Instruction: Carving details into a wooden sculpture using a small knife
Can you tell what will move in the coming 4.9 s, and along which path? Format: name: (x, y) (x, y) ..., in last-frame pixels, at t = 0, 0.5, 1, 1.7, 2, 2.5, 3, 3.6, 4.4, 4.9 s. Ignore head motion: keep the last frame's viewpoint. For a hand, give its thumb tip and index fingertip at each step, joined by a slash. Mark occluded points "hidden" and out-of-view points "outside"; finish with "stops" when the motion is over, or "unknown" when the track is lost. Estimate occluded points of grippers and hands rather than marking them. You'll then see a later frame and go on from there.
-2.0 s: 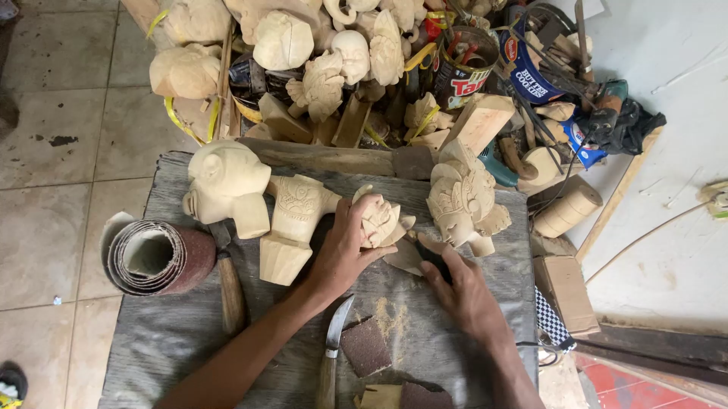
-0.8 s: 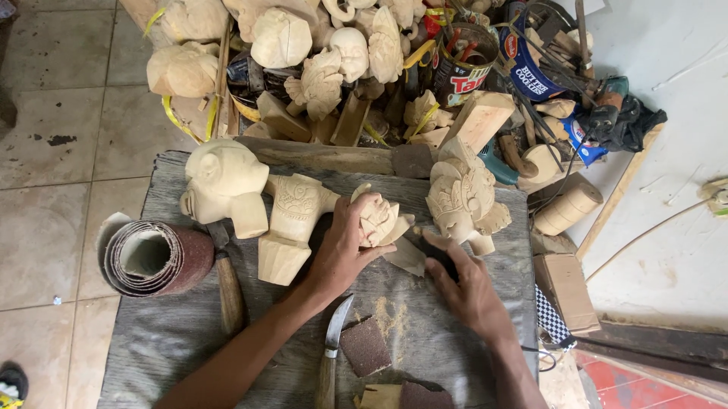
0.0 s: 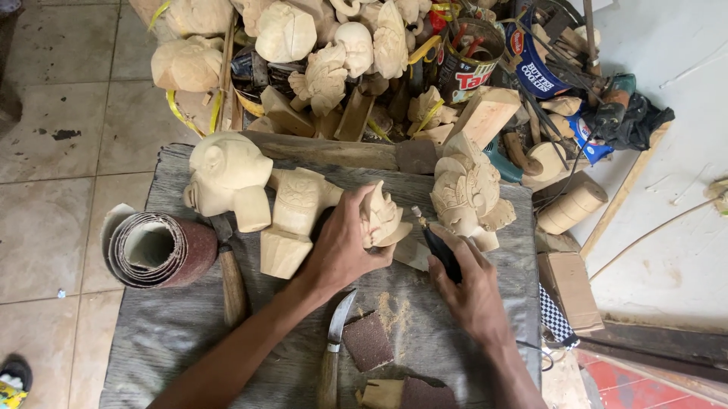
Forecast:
small carved wooden ornament: (381, 218) (369, 208) (374, 214) (378, 216) stops
black corded rotary carving tool: (441, 251) (430, 253) (429, 261) (426, 270) (430, 268) (423, 271) (422, 262) (416, 265) stops
left hand: (393, 247)/(371, 186) (382, 238)/(358, 173) (395, 239)/(368, 176) (395, 238)/(373, 180) (398, 242)/(378, 182) (391, 247)/(377, 181) stops
right hand: (432, 258)/(435, 225) (423, 261)/(422, 231) (418, 264)/(416, 233) (416, 271)/(412, 242) (418, 274)/(414, 242) (411, 275)/(406, 249) (409, 265)/(401, 243) (404, 266)/(398, 241) (407, 264)/(403, 238) (398, 266)/(393, 242)

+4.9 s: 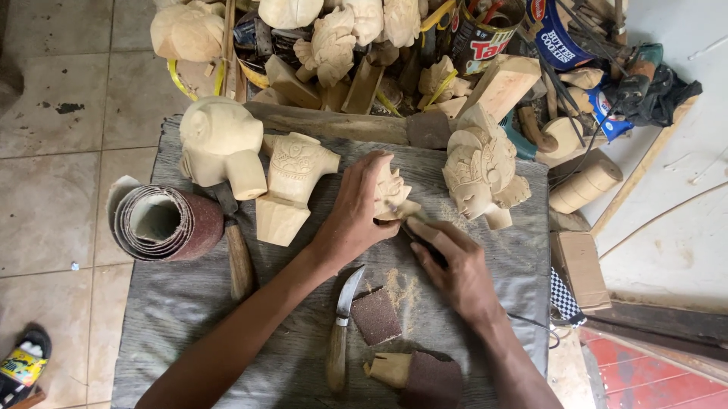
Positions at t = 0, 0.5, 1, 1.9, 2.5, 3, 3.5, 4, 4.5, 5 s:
black corded rotary carving tool: (428, 244) (438, 242) (434, 238) (437, 240) (441, 238) (442, 237) (441, 234) (438, 239) (428, 250) (447, 234)
right hand: (408, 243)/(403, 218) (426, 238)/(424, 213) (422, 238)/(416, 211) (420, 239)/(418, 212) (423, 236)/(422, 211) (425, 236)/(423, 208) (426, 234)/(427, 202) (423, 240)/(422, 210) (408, 250)/(403, 222) (434, 241)/(435, 212)

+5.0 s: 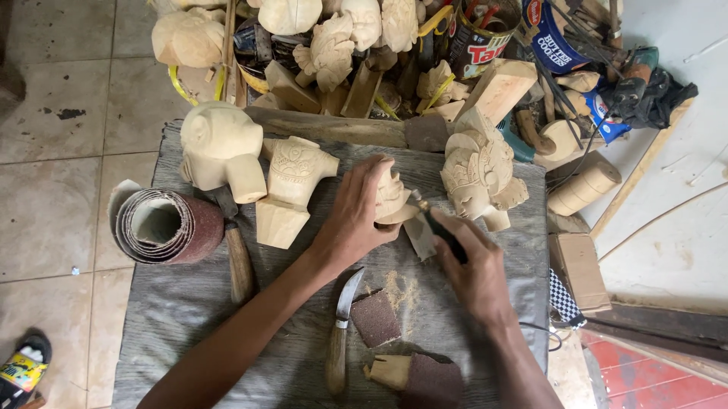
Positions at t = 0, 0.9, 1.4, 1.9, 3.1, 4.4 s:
left hand: (396, 224)/(391, 160) (381, 211)/(396, 174) (394, 227)/(402, 181) (398, 239)/(417, 193) stops
right hand: (432, 243)/(433, 214) (440, 236)/(436, 212) (436, 238)/(428, 220) (439, 245)/(417, 226) (445, 240)/(425, 222) (434, 241)/(421, 228)

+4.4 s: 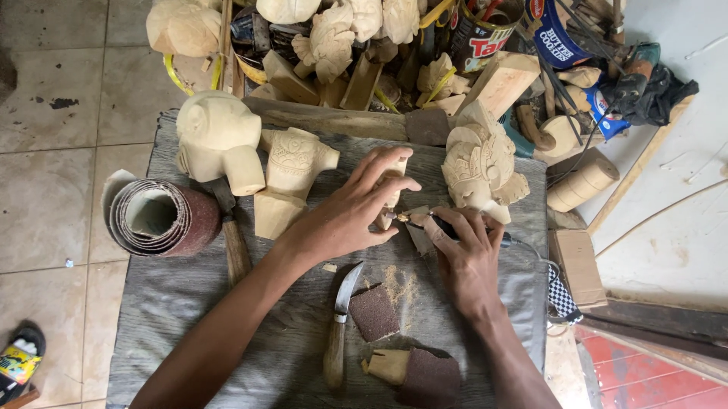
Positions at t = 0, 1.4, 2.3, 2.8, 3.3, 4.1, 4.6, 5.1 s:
left hand: (394, 233)/(413, 187) (390, 233)/(412, 189) (374, 225)/(408, 177) (374, 221)/(411, 180) (375, 223)/(409, 178) (374, 222)/(409, 180) (381, 222)/(411, 182) (381, 223)/(412, 187)

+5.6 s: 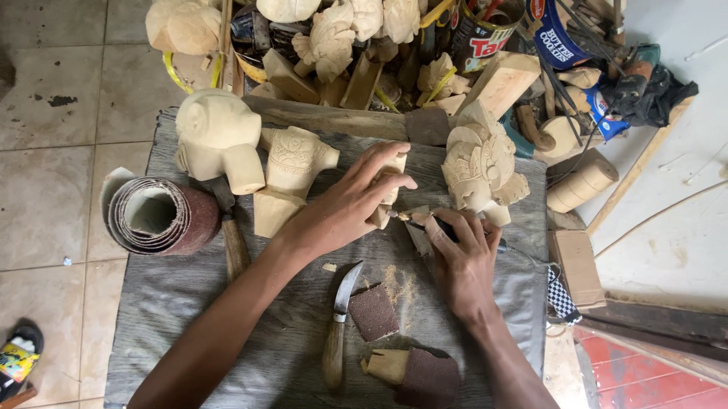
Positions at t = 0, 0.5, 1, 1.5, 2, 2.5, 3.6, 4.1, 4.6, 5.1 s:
black corded rotary carving tool: (447, 228) (446, 227) (447, 226) (442, 230) (442, 227) (441, 229) (442, 228) (443, 225) (466, 226) (455, 211)
left hand: (382, 217)/(410, 185) (381, 217)/(410, 184) (378, 213)/(409, 184) (378, 216)/(409, 184) (379, 216)/(409, 183) (381, 219)/(411, 185) (380, 218)/(411, 184) (379, 218)/(410, 184) (377, 217)/(410, 164) (370, 224)/(407, 155)
right hand: (427, 237)/(420, 215) (425, 234)/(421, 216) (431, 231)/(424, 214) (426, 237)/(417, 215) (424, 235)/(416, 213) (419, 236)/(407, 213) (424, 234)/(410, 218) (425, 234)/(414, 219) (451, 234)/(445, 219) (441, 223)/(422, 218)

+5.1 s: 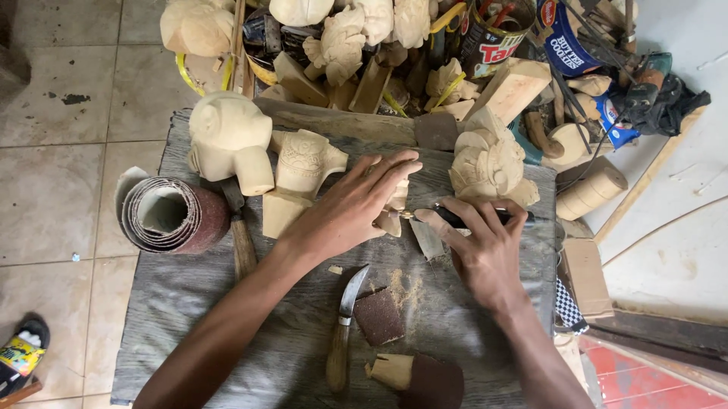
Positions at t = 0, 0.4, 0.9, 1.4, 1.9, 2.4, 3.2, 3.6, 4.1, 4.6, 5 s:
right hand: (449, 229)/(430, 223) (453, 231)/(428, 221) (453, 233)/(425, 217) (458, 234)/(429, 223) (457, 235)/(428, 221) (458, 232)/(428, 218) (462, 240)/(429, 227) stops

